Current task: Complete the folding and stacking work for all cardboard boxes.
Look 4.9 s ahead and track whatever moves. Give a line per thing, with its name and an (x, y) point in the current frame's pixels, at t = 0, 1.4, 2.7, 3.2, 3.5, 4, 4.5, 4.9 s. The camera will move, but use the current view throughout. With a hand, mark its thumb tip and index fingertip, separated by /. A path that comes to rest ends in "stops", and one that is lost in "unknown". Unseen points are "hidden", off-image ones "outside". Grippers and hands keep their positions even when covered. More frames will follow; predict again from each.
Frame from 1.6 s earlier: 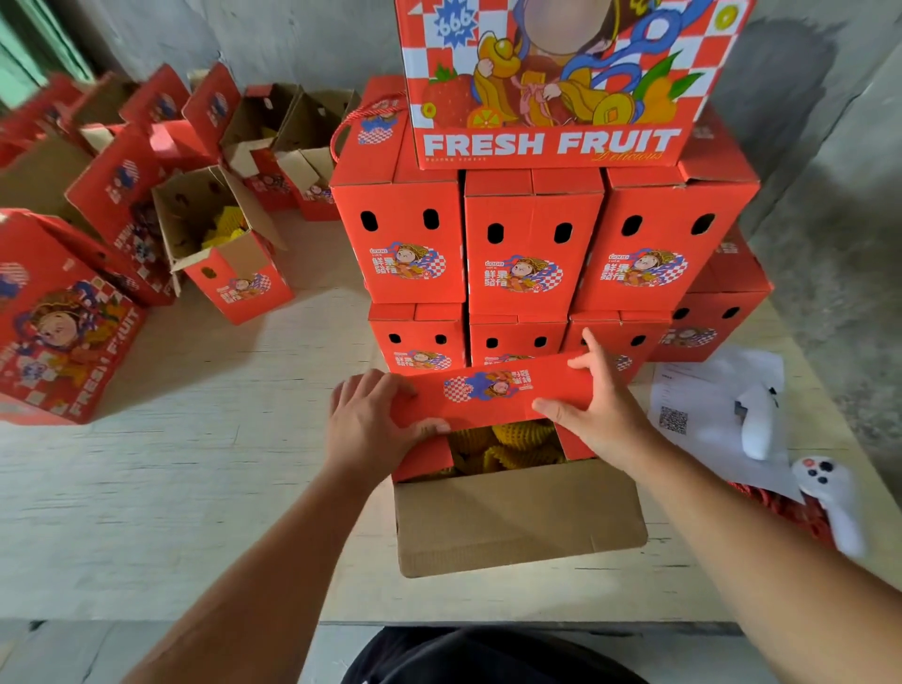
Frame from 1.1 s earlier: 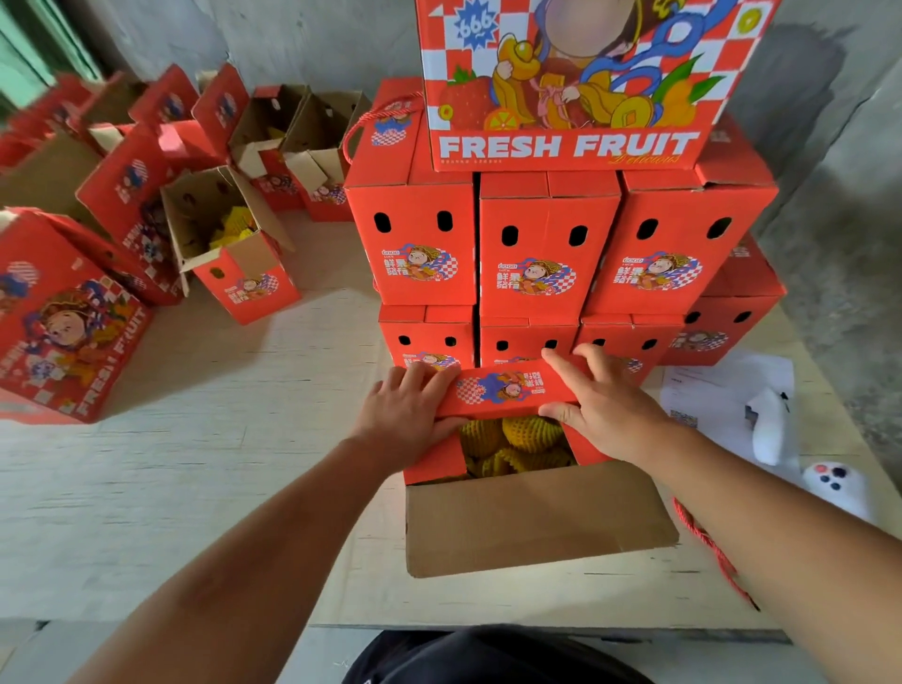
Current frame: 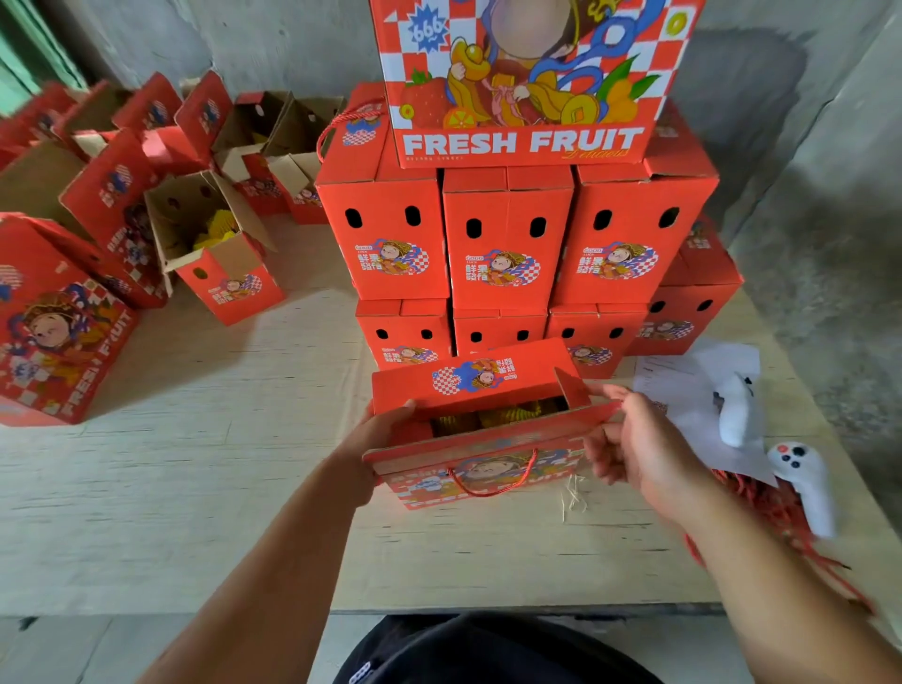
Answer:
red cardboard fruit box: (482, 430) (478, 426) (457, 432) (453, 432) (444, 428) (438, 424) (411, 444) (409, 414)
left hand: (422, 404)/(415, 401) (462, 430)/(422, 416) (394, 414)/(402, 438) (400, 372)/(422, 379) (469, 381)/(458, 422) (341, 391)/(351, 377) (336, 402)/(336, 375) (314, 364)/(322, 351)
right hand: (618, 394)/(583, 394) (534, 397)/(549, 398) (518, 425)/(547, 469) (459, 404)/(454, 406) (435, 399)/(430, 413) (391, 333)/(433, 367) (383, 349)/(405, 382) (372, 259)/(370, 293)

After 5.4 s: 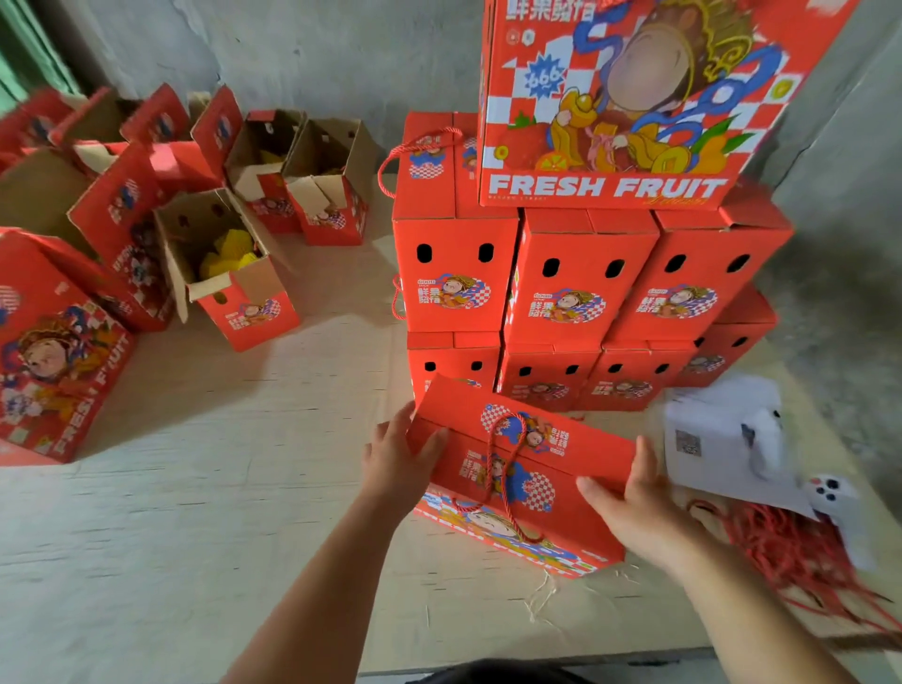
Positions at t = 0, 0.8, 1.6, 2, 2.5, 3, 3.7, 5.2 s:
red cardboard fruit box: (519, 472) (371, 400) (374, 325) (358, 313) (357, 333) stops
red cardboard fruit box: (231, 269) (231, 269) (231, 269) (231, 269) (232, 264) (258, 291) (245, 401) (530, 476)
left hand: (440, 429)/(420, 406) (304, 332)/(305, 316) (353, 339)/(344, 321) (279, 306)/(282, 302) (248, 289)/(238, 283) (247, 376)/(235, 375) (236, 505)/(256, 459) (441, 469)/(438, 460)
right hand: (578, 476)/(632, 442) (381, 443)/(449, 407) (347, 382)/(386, 343) (290, 377)/(286, 322) (289, 335)/(290, 284) (272, 350)/(247, 289) (289, 453)/(284, 448) (664, 467)/(677, 450)

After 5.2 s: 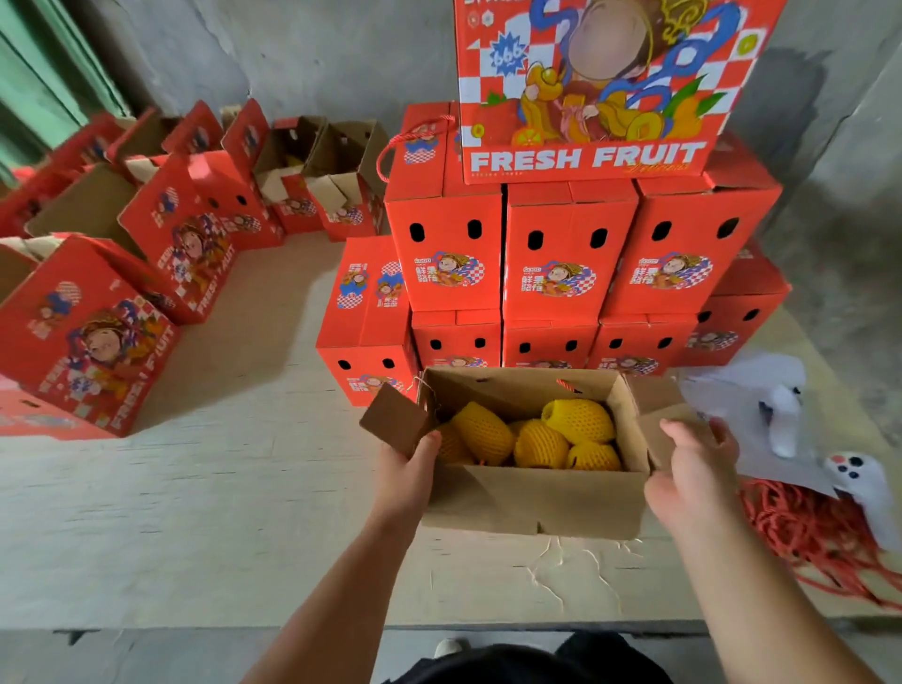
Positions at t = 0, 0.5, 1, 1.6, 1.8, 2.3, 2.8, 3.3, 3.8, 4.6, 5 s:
left hand: (436, 435)/(434, 428) (440, 441)/(428, 434) (472, 423)/(441, 380) (454, 398)/(422, 399) (453, 400)/(431, 385) (457, 411)/(408, 374) (427, 405)/(437, 395) (399, 384)/(413, 394) (450, 390)/(446, 372) (397, 379)/(403, 382) (474, 358)/(475, 354)
right hand: (656, 436)/(674, 421) (592, 436)/(591, 398) (589, 416)/(605, 367) (602, 367)/(603, 375) (602, 368)/(595, 368) (607, 382)/(605, 359) (631, 349)/(605, 342) (573, 358)/(590, 354) (566, 328)/(584, 330) (575, 344)/(587, 341) (579, 337)/(580, 338)

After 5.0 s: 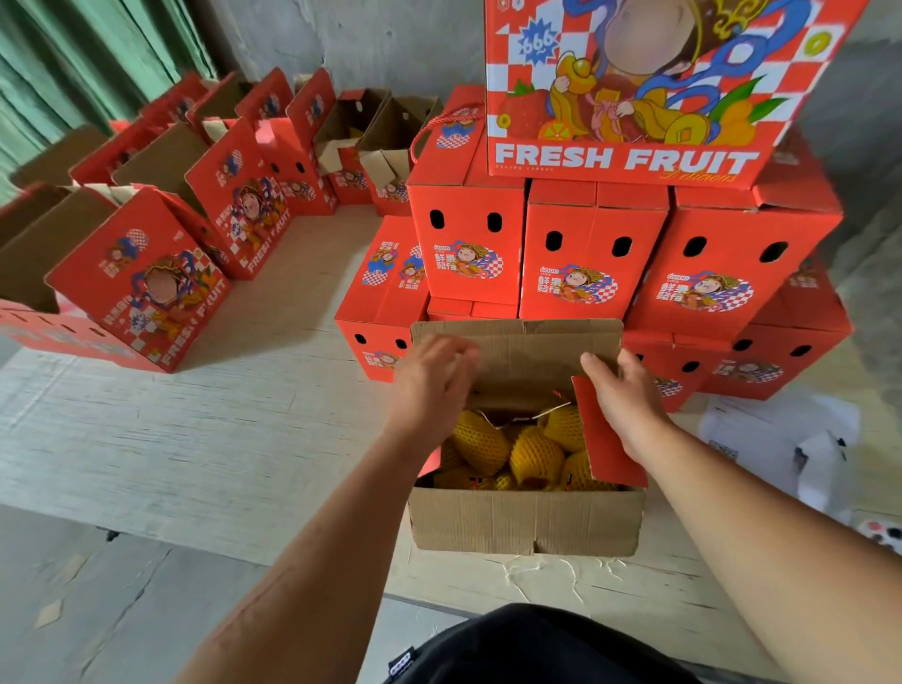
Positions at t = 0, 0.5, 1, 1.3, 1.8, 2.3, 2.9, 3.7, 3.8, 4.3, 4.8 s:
red cardboard fruit box: (527, 454) (521, 456) (522, 456) (522, 461) (518, 460) (522, 465) (522, 470) (522, 472) (521, 465) (519, 459) (514, 455)
left hand: (470, 352)/(474, 347) (424, 374)/(443, 367) (425, 364)/(426, 348) (435, 396)/(446, 383) (483, 429)/(465, 375) (485, 414)/(466, 373) (468, 413)/(455, 399) (411, 490)/(441, 440) (422, 497)/(439, 442) (448, 444)/(417, 401) (480, 455)/(452, 433)
right hand: (587, 346)/(593, 346) (591, 377)/(588, 370) (589, 380)/(594, 372) (586, 391)/(616, 363) (561, 424)/(567, 368) (602, 423)/(635, 417) (611, 462)/(612, 421) (658, 521)/(611, 446) (648, 530)/(616, 447) (611, 438)/(651, 402) (554, 498)/(587, 428)

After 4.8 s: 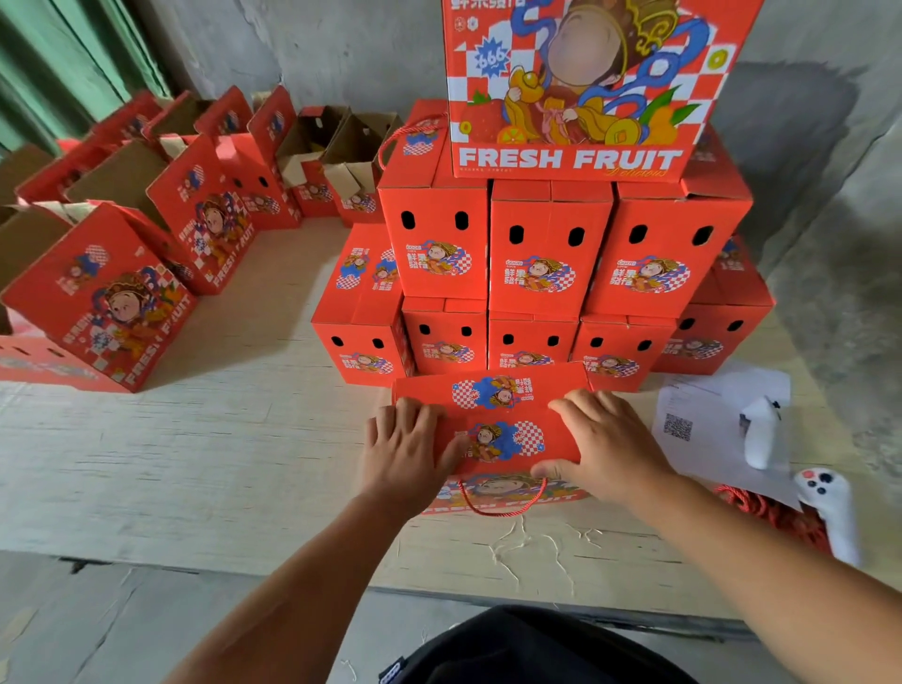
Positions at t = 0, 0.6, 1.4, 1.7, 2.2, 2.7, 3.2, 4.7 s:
red cardboard fruit box: (493, 434) (491, 432) (476, 427) (447, 431) (471, 431) (457, 428) (433, 385) (446, 431)
left hand: (462, 436)/(434, 420) (474, 475)/(461, 391) (417, 348)/(428, 390) (447, 334)/(492, 350) (440, 362)/(468, 371) (508, 383)/(490, 412) (378, 375)/(389, 367) (371, 406)/(385, 401)
right hand: (533, 468)/(558, 405) (523, 415)/(547, 360) (502, 424)/(509, 438) (438, 430)/(446, 410) (526, 424)/(546, 451) (455, 436)/(449, 410) (458, 304)/(459, 337) (508, 430)/(564, 401)

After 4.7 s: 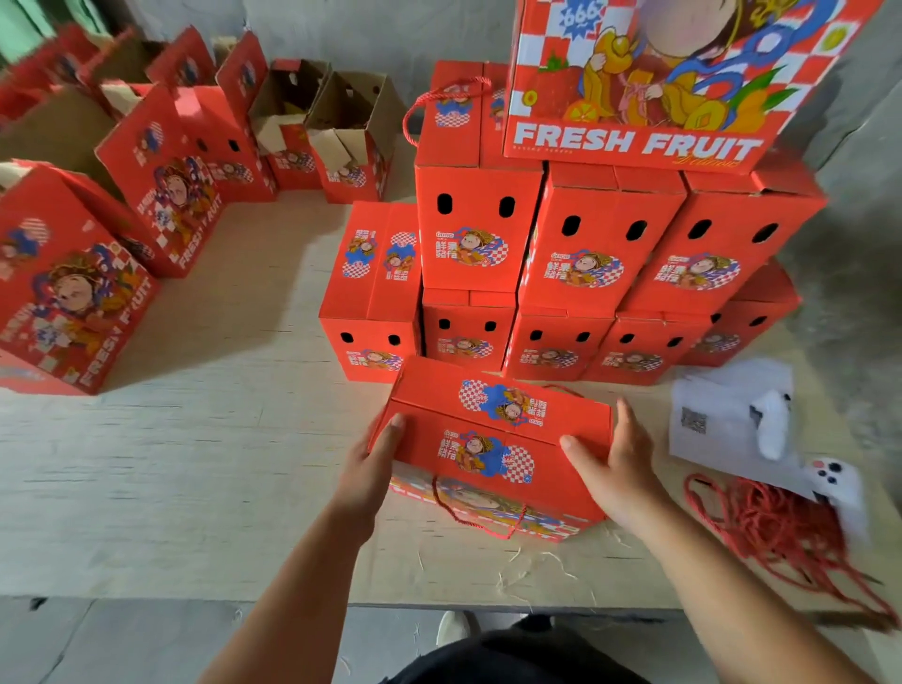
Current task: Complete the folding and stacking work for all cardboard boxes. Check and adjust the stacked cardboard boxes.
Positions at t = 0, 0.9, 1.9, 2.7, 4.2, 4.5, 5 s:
red cardboard fruit box: (496, 444) (376, 260) (359, 185) (363, 195) stops
red cardboard fruit box: (54, 285) (54, 285) (54, 285) (54, 285) (42, 378) (206, 410) (200, 438)
left hand: (405, 415)/(413, 407) (243, 84)/(246, 101) (310, 171)/(325, 148) (27, 225)/(38, 202) (202, 440)/(173, 397) (364, 459)/(366, 411) (133, 368)/(108, 332)
right hand: (558, 439)/(608, 404) (309, 435)/(526, 317) (348, 244)/(398, 187) (59, 272)/(64, 206) (206, 389)/(187, 383) (357, 403)/(338, 372) (328, 476)/(328, 421)

